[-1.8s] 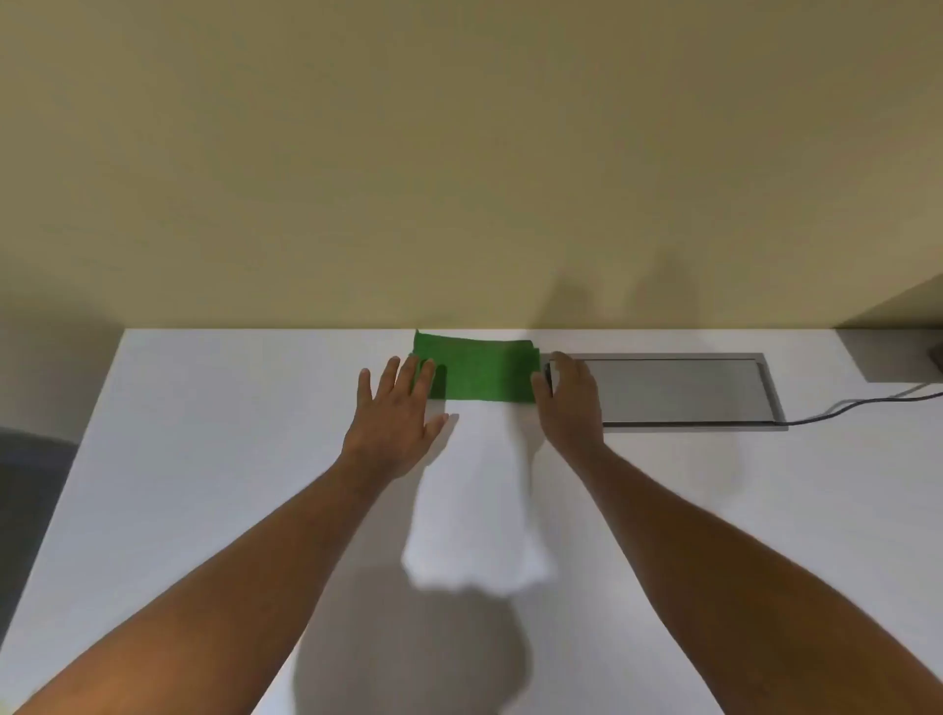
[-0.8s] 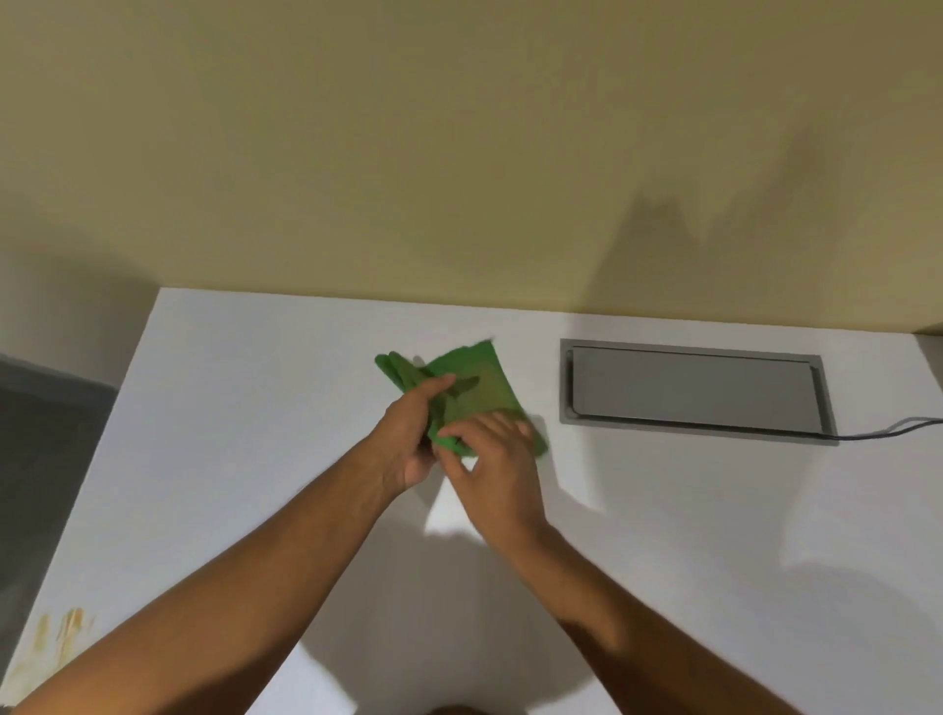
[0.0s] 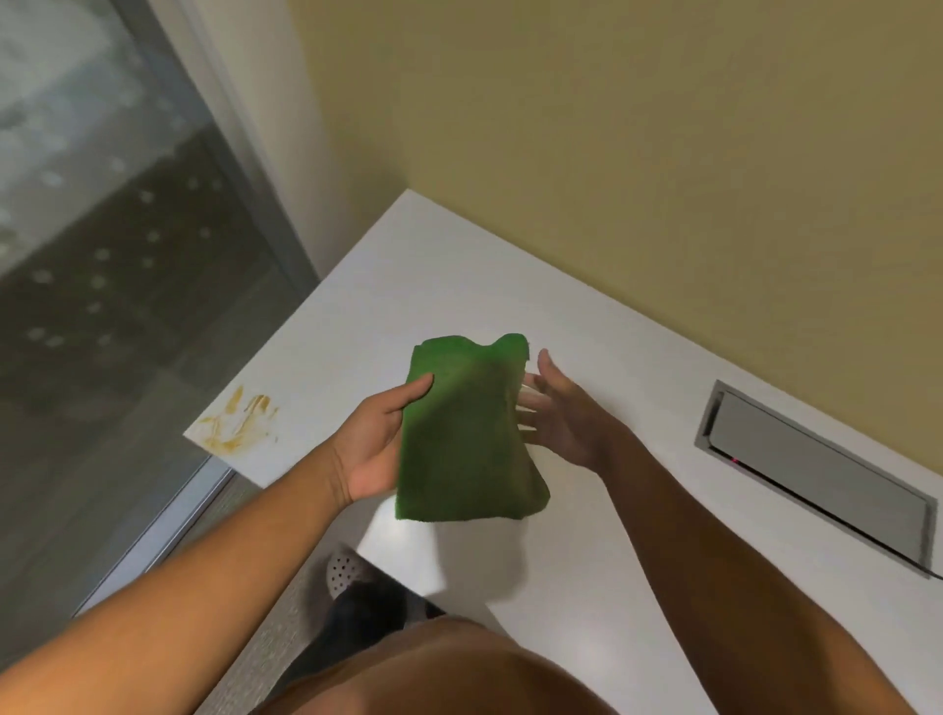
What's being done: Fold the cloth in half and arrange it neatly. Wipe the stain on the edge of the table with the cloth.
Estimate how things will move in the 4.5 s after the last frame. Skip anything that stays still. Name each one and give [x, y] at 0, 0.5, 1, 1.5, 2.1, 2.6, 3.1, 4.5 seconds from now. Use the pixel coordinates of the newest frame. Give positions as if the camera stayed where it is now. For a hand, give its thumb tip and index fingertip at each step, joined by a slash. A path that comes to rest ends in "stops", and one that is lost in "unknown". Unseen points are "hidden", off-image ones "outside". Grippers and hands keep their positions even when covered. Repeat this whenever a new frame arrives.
green cloth: [467, 431] [308, 393] [288, 380] [332, 425] [264, 377] [327, 410] [245, 404] [242, 410]
left hand: [435, 384]/[473, 396] [235, 391]/[253, 376] [242, 445]/[248, 423] [307, 529]/[278, 513] [306, 481]/[264, 497] [314, 479]/[259, 515] [314, 490]/[277, 512] [327, 485]/[281, 503]
right hand: [528, 354]/[493, 378] [349, 368]/[345, 355] [362, 377]/[350, 358] [372, 410]/[346, 405] [211, 406]/[196, 382] [317, 443]/[288, 432] [220, 431]/[194, 414] [205, 439]/[185, 408]

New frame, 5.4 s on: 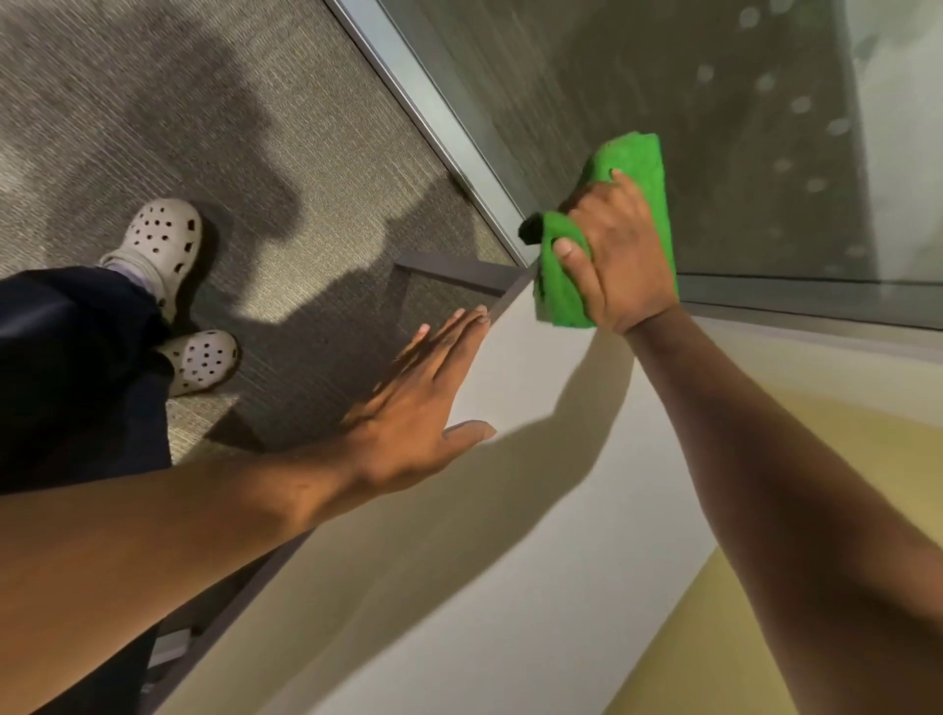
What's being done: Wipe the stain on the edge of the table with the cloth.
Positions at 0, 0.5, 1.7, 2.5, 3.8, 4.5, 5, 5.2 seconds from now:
green cloth: [607, 233] [578, 291] [586, 284] [571, 289] [567, 309] [543, 379] [638, 352] [652, 327]
left hand: [489, 421]/[479, 312] [490, 418]/[476, 313] [489, 423]/[472, 311] [498, 417]/[476, 321] [499, 431]/[459, 331] [464, 463]/[423, 355] [452, 458]/[455, 382] [444, 455]/[451, 383]
right hand: [557, 234]/[566, 230] [517, 298]/[523, 260] [524, 255]/[614, 212] [530, 248]/[620, 217] [524, 264]/[599, 220] [514, 343]/[557, 301] [635, 324]/[669, 297] [672, 290]/[688, 270]

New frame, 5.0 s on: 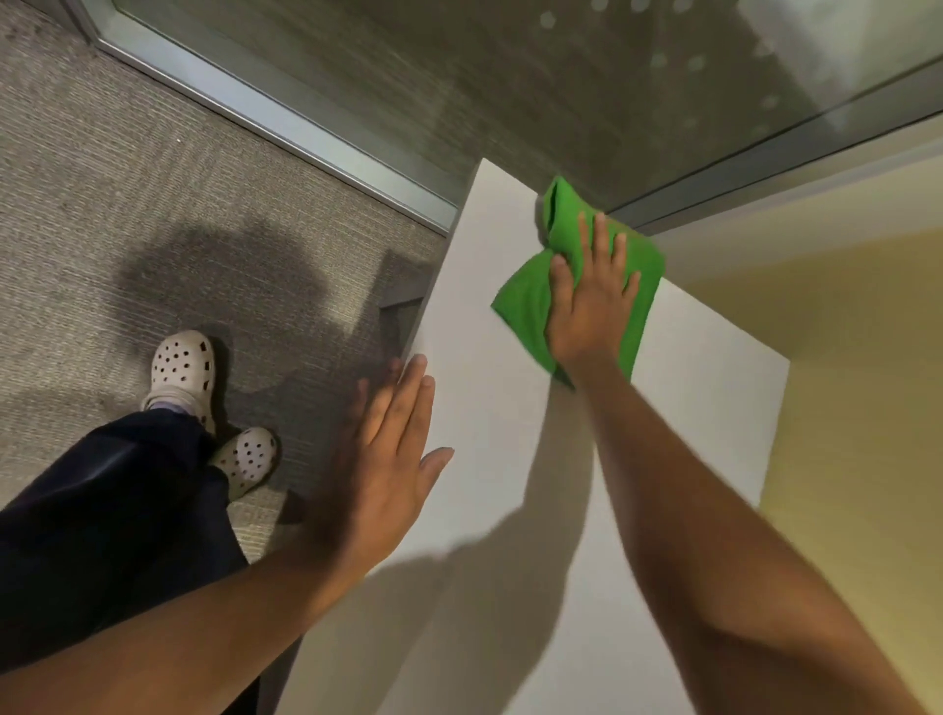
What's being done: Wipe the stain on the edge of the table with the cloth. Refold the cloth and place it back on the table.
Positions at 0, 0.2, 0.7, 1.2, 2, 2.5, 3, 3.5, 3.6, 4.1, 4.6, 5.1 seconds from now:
green cloth: [581, 283] [590, 256] [516, 382] [564, 266] [462, 454] [504, 415] [640, 449] [525, 498] [531, 501] [509, 485] [602, 584] outside
left hand: [442, 443]/[415, 376] [437, 444]/[414, 377] [450, 450]/[368, 361] [451, 453]/[393, 365] [463, 351]/[459, 301] [546, 324]/[571, 293] [568, 391]/[613, 383] [488, 412]/[525, 408] [536, 410]/[568, 399] [514, 447]/[508, 387] [607, 536]/[618, 512] [701, 710]/[688, 671]
right hand: [563, 259]/[587, 222] [586, 215]/[600, 191] [482, 369]/[495, 314] [541, 224]/[568, 191] [474, 393]/[513, 366] [575, 445]/[581, 436] [601, 557]/[605, 545] [504, 603]/[509, 583] [551, 589]/[550, 571] [514, 538]/[524, 595] [583, 652]/[577, 654] outside

